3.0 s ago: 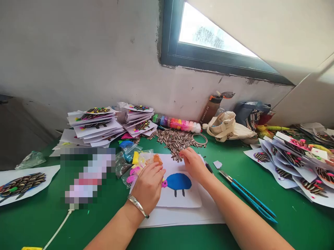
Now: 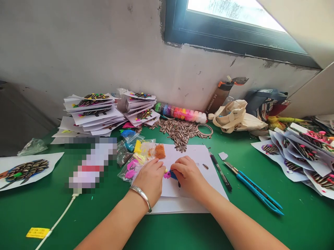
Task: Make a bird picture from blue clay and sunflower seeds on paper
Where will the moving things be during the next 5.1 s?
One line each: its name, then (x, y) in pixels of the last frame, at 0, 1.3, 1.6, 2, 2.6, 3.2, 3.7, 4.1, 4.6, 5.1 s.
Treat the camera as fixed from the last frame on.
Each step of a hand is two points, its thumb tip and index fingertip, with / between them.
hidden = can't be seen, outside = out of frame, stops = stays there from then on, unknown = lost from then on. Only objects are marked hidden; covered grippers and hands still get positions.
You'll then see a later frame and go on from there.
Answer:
striped sunflower seed: hidden hidden hidden hidden (190, 177) (173, 171) stops
right hand: (176, 168)/(170, 172) (179, 147)/(176, 149) (179, 147)/(177, 150) (179, 144)/(177, 146) (183, 174)/(176, 174) (179, 171)/(173, 172) (178, 172)/(172, 174) (180, 169)/(177, 173) (180, 169)/(175, 173) (180, 170)/(174, 170)

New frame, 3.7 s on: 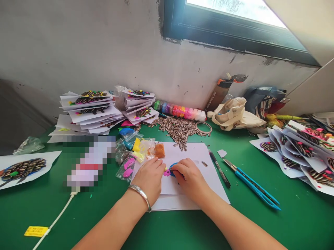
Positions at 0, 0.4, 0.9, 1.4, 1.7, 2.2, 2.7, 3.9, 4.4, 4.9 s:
left hand: (158, 172)/(167, 167) (157, 173)/(167, 167) (157, 172)/(166, 167) (161, 171)/(169, 166) (160, 175)/(170, 169) (159, 178)/(170, 170) (160, 169)/(169, 163) (167, 169)/(171, 168) (166, 177)/(170, 166) (167, 179)/(169, 158)
right hand: (177, 170)/(171, 172) (179, 167)/(176, 170) (179, 167)/(174, 170) (179, 168)/(173, 168) (180, 169)/(172, 166) (183, 166)/(175, 161) (178, 146)/(177, 149) (181, 170)/(174, 173) (181, 173)/(176, 176) (182, 174)/(177, 176)

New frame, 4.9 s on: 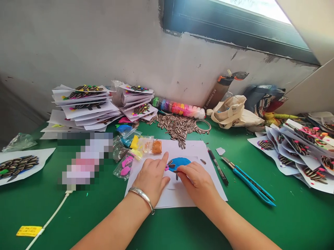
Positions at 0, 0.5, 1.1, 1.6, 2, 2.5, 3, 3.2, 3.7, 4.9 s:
left hand: (166, 177)/(168, 156) (165, 176)/(167, 159) (165, 176)/(167, 160) (167, 175)/(167, 162) (166, 175)/(167, 161) (165, 181)/(168, 169) (166, 178)/(168, 163) (162, 174)/(164, 161) (163, 170)/(164, 160) unknown
right hand: (181, 172)/(176, 174) (178, 168)/(173, 170) (176, 169)/(171, 170) (180, 168)/(176, 173) (181, 168)/(177, 172) (185, 166)/(182, 169) (193, 161)/(188, 162) (205, 154)/(201, 156) (206, 161)/(203, 163) (204, 162)/(200, 165)

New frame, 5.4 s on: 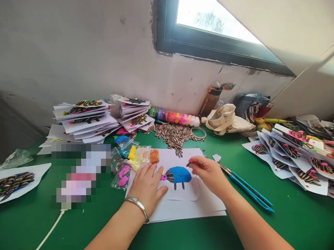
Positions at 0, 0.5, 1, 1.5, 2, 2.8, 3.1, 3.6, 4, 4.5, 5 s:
striped sunflower seed: (188, 165) (175, 169) (173, 167) (173, 166) (173, 167) (170, 169) stops
striped sunflower seed: hidden hidden hidden hidden hidden hidden hidden hidden hidden (177, 152) (177, 161)
right hand: (192, 165)/(188, 164) (179, 169)/(175, 171) (177, 165)/(173, 168) (177, 166)/(174, 169) (177, 165)/(171, 167) (175, 167)/(169, 172) (175, 167)/(170, 165) (177, 169)/(173, 172) (183, 161)/(178, 163) (181, 152)/(177, 153) (182, 149)/(179, 152)

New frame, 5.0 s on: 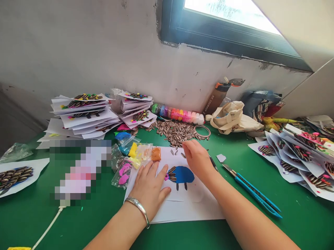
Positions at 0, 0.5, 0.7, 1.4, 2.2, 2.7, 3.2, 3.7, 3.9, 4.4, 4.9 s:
striped sunflower seed: (179, 160) (178, 171) (175, 171) (173, 172) (174, 171) (174, 172) (174, 172) hidden hidden hidden hidden
striped sunflower seed: (183, 156) (183, 156) (183, 156) (183, 156) (183, 156) (183, 155) (186, 167) (179, 171) (180, 171) (177, 173) (175, 174)
right hand: (185, 148)/(182, 151) (184, 171)/(179, 173) (183, 170)/(176, 172) (180, 169)/(173, 173) (181, 170)/(178, 176) (184, 155)/(183, 158) (189, 167)/(184, 169) (183, 172)/(177, 173) (184, 171)/(178, 171) (183, 173)/(177, 175) (181, 175)/(175, 177)

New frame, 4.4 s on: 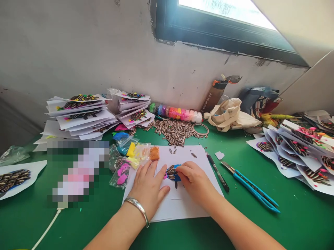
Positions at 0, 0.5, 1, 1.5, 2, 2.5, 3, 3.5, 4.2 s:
striped sunflower seed: (175, 151) (175, 151) (175, 151) (175, 151) (174, 150) (182, 174) (178, 177) stops
right hand: (182, 172)/(175, 174) (179, 173)/(173, 175) (181, 173)/(179, 179) (183, 160)/(179, 162) (181, 151)/(176, 152) (186, 174)/(182, 179) (185, 178)/(178, 180) stops

